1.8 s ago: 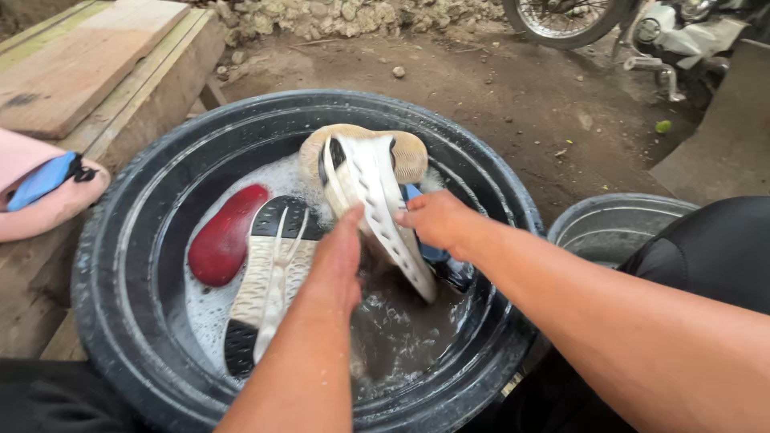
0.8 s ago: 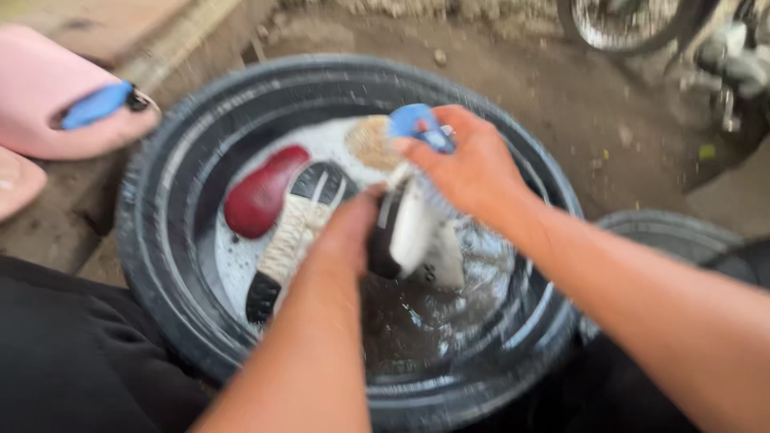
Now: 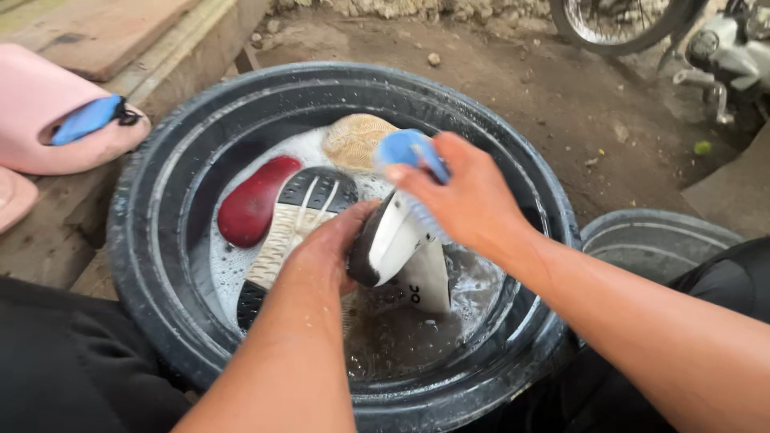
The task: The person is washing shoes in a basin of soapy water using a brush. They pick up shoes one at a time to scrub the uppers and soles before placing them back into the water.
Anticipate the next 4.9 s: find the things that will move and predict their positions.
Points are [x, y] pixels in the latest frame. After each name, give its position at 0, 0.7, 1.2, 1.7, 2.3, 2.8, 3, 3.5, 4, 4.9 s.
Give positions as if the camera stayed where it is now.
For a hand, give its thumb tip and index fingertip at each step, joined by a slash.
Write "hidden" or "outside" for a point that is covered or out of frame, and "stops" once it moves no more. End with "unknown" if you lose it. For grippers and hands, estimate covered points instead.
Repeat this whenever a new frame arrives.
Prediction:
white sneaker with black and white sole: [403, 241] [417, 223] [414, 213] [395, 197] [387, 215] [394, 234] [385, 243] [420, 229] [385, 189] [379, 192]
blue scrub brush: [414, 166] [480, 168] [471, 163] [469, 162] [438, 169] [417, 189] [401, 209] [469, 214] [439, 170] [411, 173]
left hand: [383, 204]/[401, 224] [381, 196]/[404, 216] [375, 191]/[403, 210] [370, 170]/[375, 184] [364, 172]/[362, 181] [372, 182]/[373, 194] [369, 184]/[366, 194] [405, 211]/[413, 245] [388, 198]/[379, 199] [409, 227]/[363, 171]
right hand: [409, 179]/[431, 171] [440, 177]/[470, 169] [442, 170]/[473, 165] [447, 164]/[468, 163] [407, 192]/[442, 179] [405, 203]/[436, 189] [403, 229]/[429, 213] [447, 230]/[455, 238] [425, 155]/[444, 162] [402, 165]/[420, 182]

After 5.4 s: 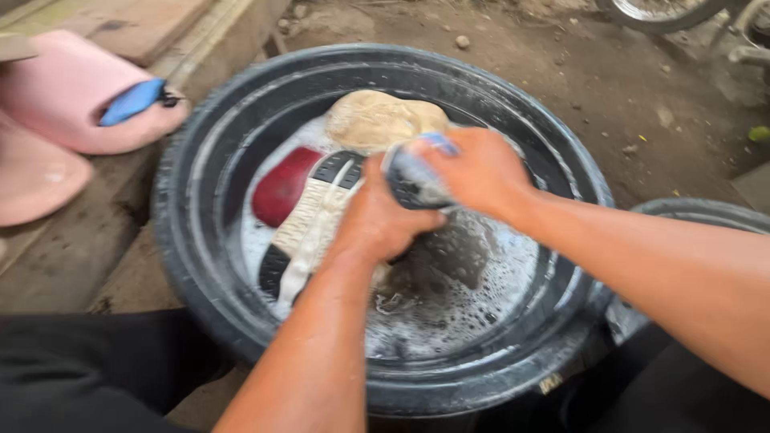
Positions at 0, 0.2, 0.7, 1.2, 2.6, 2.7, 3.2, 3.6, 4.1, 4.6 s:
white sneaker with black and white sole: [415, 186] [429, 184] [437, 196] [438, 189] [421, 176] [418, 193] [457, 196] [442, 211] [451, 222] [450, 217]
blue scrub brush: [428, 161] [473, 159] [444, 163] [469, 159] [440, 145] [418, 154] [479, 164] [457, 166] [437, 163] [472, 165]
left hand: [450, 220]/[397, 158] [446, 216]/[397, 162] [457, 232]/[406, 164] [458, 222]/[409, 159] [456, 213]/[407, 165] [458, 216]/[403, 162] [460, 232]/[405, 171] [455, 231]/[409, 177] [467, 229]/[433, 195] [457, 224]/[424, 207]
right hand: [426, 152]/[442, 162] [450, 146]/[466, 165] [444, 153]/[461, 166] [444, 147]/[470, 161] [434, 145]/[452, 162] [416, 150]/[436, 161] [457, 138]/[469, 163] [435, 156]/[460, 170] [424, 158]/[445, 165] [441, 154]/[461, 170]

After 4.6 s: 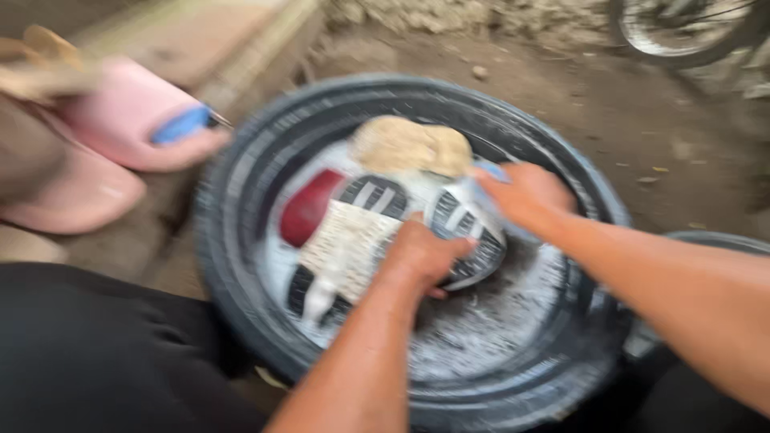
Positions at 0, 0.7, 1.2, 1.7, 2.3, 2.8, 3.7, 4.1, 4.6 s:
white sneaker with black and white sole: [467, 232] [468, 247] [475, 246] [445, 222] [443, 227] [448, 223] [453, 205] [445, 198] [468, 205]
blue scrub brush: [488, 180] [463, 188] [482, 191] [471, 168] [470, 181] [466, 172] [495, 178] [505, 197] [529, 172]
left hand: [474, 239]/[441, 223] [483, 253]/[437, 226] [470, 234]/[451, 237] [395, 206]/[413, 221] [393, 211]/[414, 229] [408, 217]/[431, 227] [416, 191]/[439, 221] [427, 203]/[382, 192] [458, 196]/[422, 162]
right hand: [457, 170]/[477, 185] [455, 187]/[479, 203] [463, 179]/[480, 187] [446, 153]/[464, 173] [453, 156]/[461, 180] [455, 158]/[476, 174] [487, 147]/[500, 174] [501, 159]/[510, 181] [526, 109]/[521, 147]

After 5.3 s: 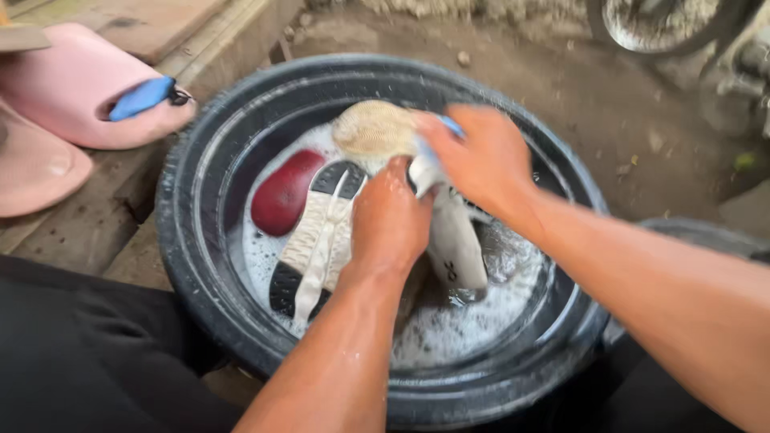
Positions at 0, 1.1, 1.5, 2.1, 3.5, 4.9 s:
blue scrub brush: [440, 138] [458, 140] [454, 140] [453, 140] [455, 143] [479, 177]
left hand: [441, 192]/[418, 179] [430, 190]/[410, 164] [434, 190]/[408, 160] [434, 190]/[409, 163] [433, 191]/[410, 173] [442, 166]/[406, 203]
right hand: [434, 136]/[456, 159] [423, 155]/[461, 128] [426, 162]/[447, 154] [427, 162]/[447, 158] [431, 139]/[462, 153] [470, 130]/[479, 163]

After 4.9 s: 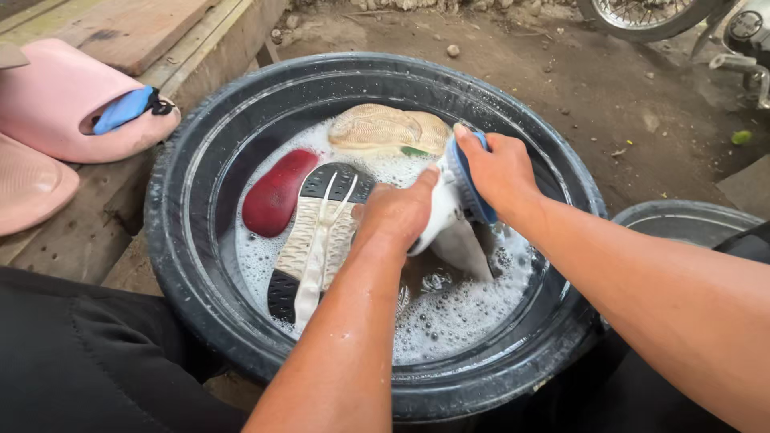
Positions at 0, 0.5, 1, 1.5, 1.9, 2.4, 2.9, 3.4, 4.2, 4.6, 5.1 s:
white sneaker with black and white sole: [445, 216] [445, 223] [435, 215] [430, 240] [443, 209] [425, 234] [429, 225] [435, 212] [431, 223] [432, 211] [436, 208]
blue scrub brush: [469, 174] [432, 163] [436, 170] [408, 192] [473, 163] [406, 186] [434, 177] [456, 168] [423, 176] [451, 177] [448, 160]
left hand: [431, 164]/[398, 202] [411, 167]/[441, 216] [408, 179]/[441, 214] [413, 186]/[451, 221] [407, 185]/[447, 218] [394, 178]/[441, 212] [387, 174]/[432, 211] [404, 180]/[435, 214] [396, 183]/[431, 213] [391, 180]/[414, 216] [403, 180]/[411, 212]
right hand: [459, 128]/[469, 161] [416, 133]/[425, 160] [400, 163]/[426, 171] [395, 187]/[420, 193] [444, 147]/[451, 160] [411, 174]/[428, 185] [420, 163]/[435, 178] [418, 156]/[426, 166] [400, 171]/[426, 182] [422, 156]/[445, 176] [424, 144]/[441, 153]

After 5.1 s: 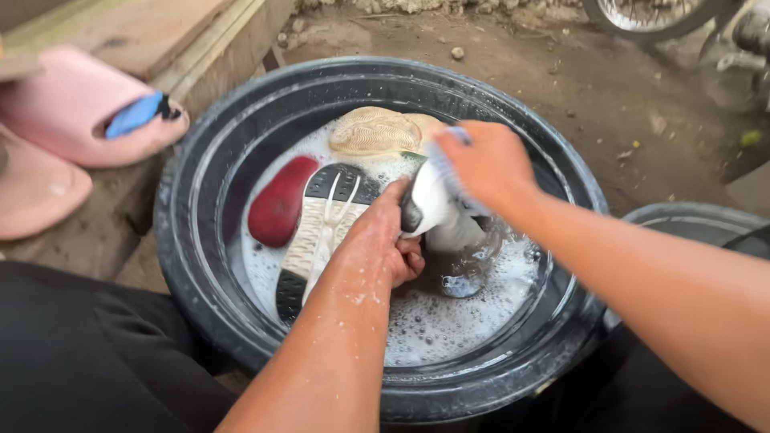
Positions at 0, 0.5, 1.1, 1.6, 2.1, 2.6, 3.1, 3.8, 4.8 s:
white sneaker with black and white sole: [438, 207] [416, 233] [408, 232] [434, 217] [452, 220] [427, 220] [410, 211] [425, 194] [457, 216]
blue scrub brush: [450, 159] [394, 181] [389, 180] [443, 167] [480, 193] [436, 167] [458, 190] [506, 165] [505, 191]
left hand: [405, 179]/[413, 211] [401, 180]/[411, 211] [402, 180]/[411, 212] [394, 189]/[418, 210] [413, 192]/[431, 218] [398, 189]/[413, 214] [369, 168]/[359, 184] [354, 174]/[377, 193] [411, 180]/[423, 235]
right hand: [426, 143]/[443, 153] [403, 167]/[420, 173] [400, 169]/[416, 171] [430, 149]/[449, 170] [465, 135]/[468, 170] [425, 154]/[440, 174] [438, 137]/[447, 166] [526, 114]/[515, 134] [494, 145]/[502, 164]

